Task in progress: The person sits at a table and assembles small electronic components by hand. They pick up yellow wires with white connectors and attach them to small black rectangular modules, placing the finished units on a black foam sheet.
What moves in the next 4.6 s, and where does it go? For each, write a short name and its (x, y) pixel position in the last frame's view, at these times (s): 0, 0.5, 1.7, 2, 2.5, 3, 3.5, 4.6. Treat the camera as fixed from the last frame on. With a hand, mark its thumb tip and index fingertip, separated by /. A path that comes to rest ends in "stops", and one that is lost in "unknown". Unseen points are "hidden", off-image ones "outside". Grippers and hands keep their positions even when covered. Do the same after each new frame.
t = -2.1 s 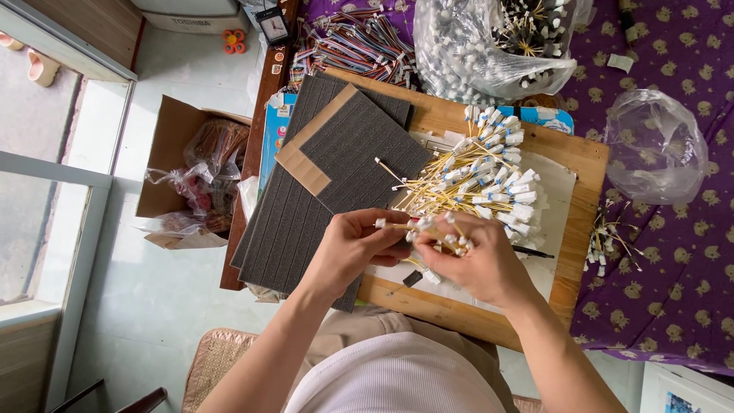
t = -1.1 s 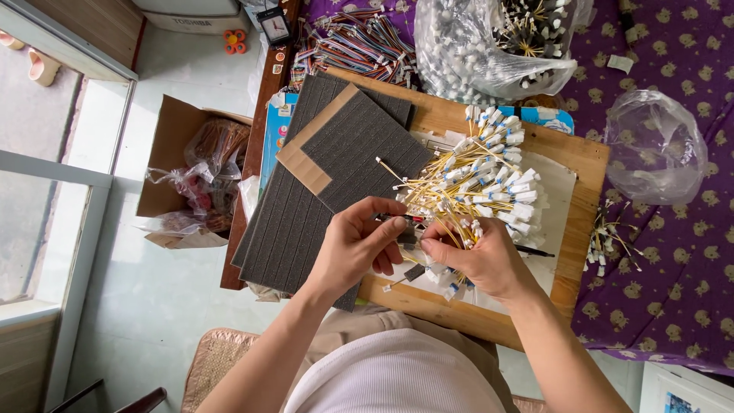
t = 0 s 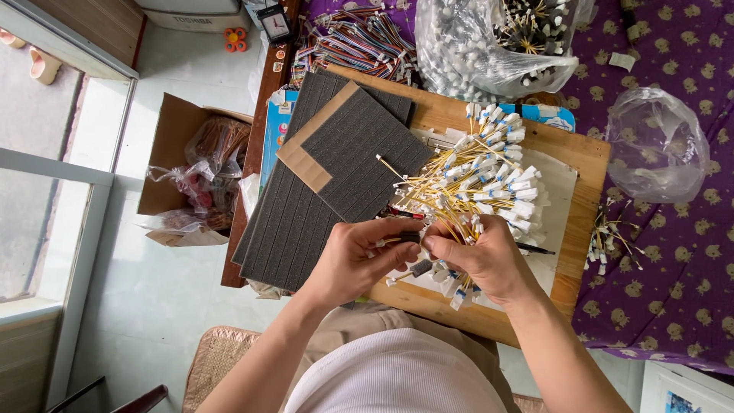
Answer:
bunch of yellow wires with white connectors: (462, 243) (461, 241) (438, 231) (442, 233) (441, 225) (437, 224) (439, 227) (444, 226)
small black foam strip: hidden hidden hidden hidden hidden hidden (336, 199) (367, 229)
left hand: (415, 250)/(421, 225) (412, 235)/(418, 232) (376, 215)/(378, 215) (380, 215)/(383, 214) (384, 208)/(386, 209) (339, 197)/(325, 184) (357, 211)/(345, 185) (393, 219)/(378, 214)
right hand: (423, 241)/(422, 240) (420, 238)/(417, 241) (412, 232)/(410, 226) (417, 230)/(417, 227) (416, 226)/(418, 219) (424, 238)/(422, 227) (415, 228)/(417, 214) (424, 219)/(424, 215)

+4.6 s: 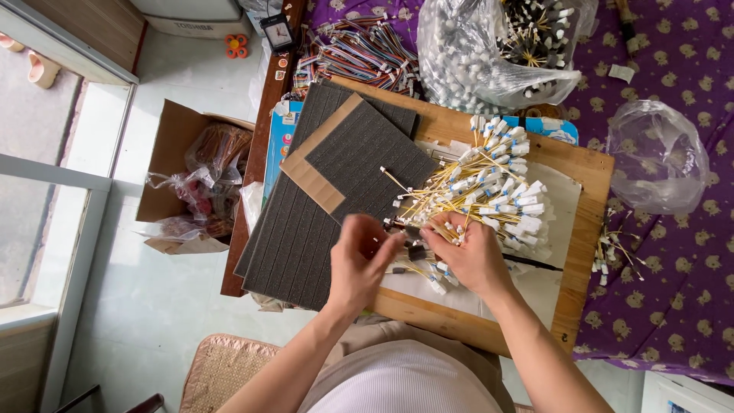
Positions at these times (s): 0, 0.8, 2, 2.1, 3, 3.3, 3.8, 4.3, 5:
bunch of yellow wires with white connectors: (450, 241) (463, 240) (464, 245) (463, 242) (460, 239) (462, 238) (474, 247) (452, 233) (444, 238)
small black foam strip: (373, 244) (418, 245) (416, 245) (415, 239) (418, 240) (418, 237) (395, 260) (396, 259) hidden
left hand: (398, 234)/(384, 229) (427, 249)/(424, 231) (395, 210)/(421, 232) (398, 215)/(413, 220) (418, 240)/(420, 225) (432, 254)/(429, 229) (410, 266)/(412, 253) (398, 267)/(402, 254) (351, 221)/(345, 206)
right hand: (429, 233)/(429, 229) (435, 237)/(435, 235) (430, 245)/(436, 236) (429, 247)/(435, 237) (427, 238)/(431, 235) (432, 231)/(434, 232) (451, 228)/(443, 233) (421, 225)/(421, 237) (422, 235)/(428, 238)

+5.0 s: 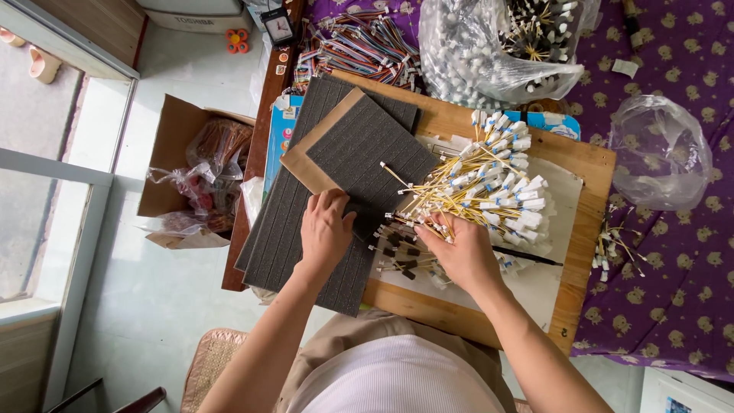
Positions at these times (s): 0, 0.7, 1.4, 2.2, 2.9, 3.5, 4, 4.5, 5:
bunch of yellow wires with white connectors: (445, 233) (448, 232) (446, 230) (458, 236) (467, 245) (467, 245) (472, 248) (454, 236) (440, 227)
small black foam strip: hidden (403, 232) (410, 234) (420, 237) (423, 240) (420, 245) (396, 257) hidden hidden
left hand: (352, 216)/(346, 201) (410, 239)/(381, 190) (414, 224)/(378, 194) (406, 215)/(430, 228) (419, 247)/(415, 196) (425, 258)/(421, 209) (410, 258)/(406, 241) (398, 216)/(401, 214) (365, 202)/(368, 206)
right hand: (422, 229)/(428, 233) (416, 226)/(420, 229) (414, 231)/(421, 233) (428, 233)/(436, 236) (428, 245)/(434, 240) (429, 248)/(442, 258) (454, 212)/(444, 215) (421, 231)/(419, 231) (416, 226)/(418, 219)

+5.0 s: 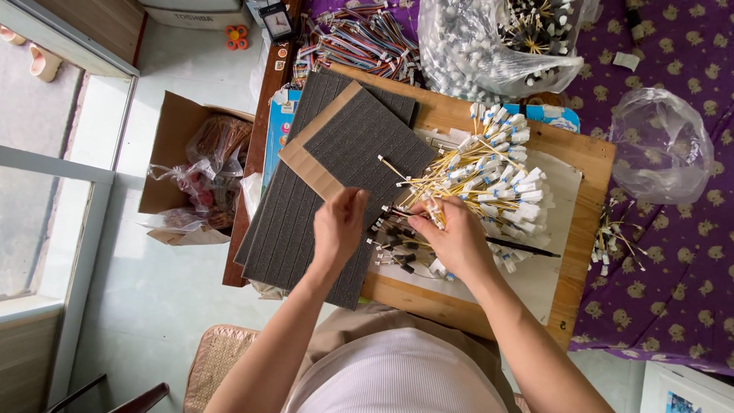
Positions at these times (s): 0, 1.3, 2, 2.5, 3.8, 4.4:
bunch of yellow wires with white connectors: (437, 219) (445, 221) (446, 222) (457, 227) (461, 235) (476, 243)
small black foam strip: hidden (400, 224) (407, 224) (409, 219) (414, 237) (405, 249)
left hand: (362, 195)/(366, 199) (407, 229)/(374, 182) (411, 219)/(372, 189) (369, 196)/(422, 216) (417, 246)/(414, 195) (418, 260)/(414, 245)
right hand: (413, 218)/(414, 211) (418, 221)/(413, 211) (418, 224)/(413, 213) (420, 234)/(423, 229) (420, 241)/(425, 245) (486, 203)/(464, 183)

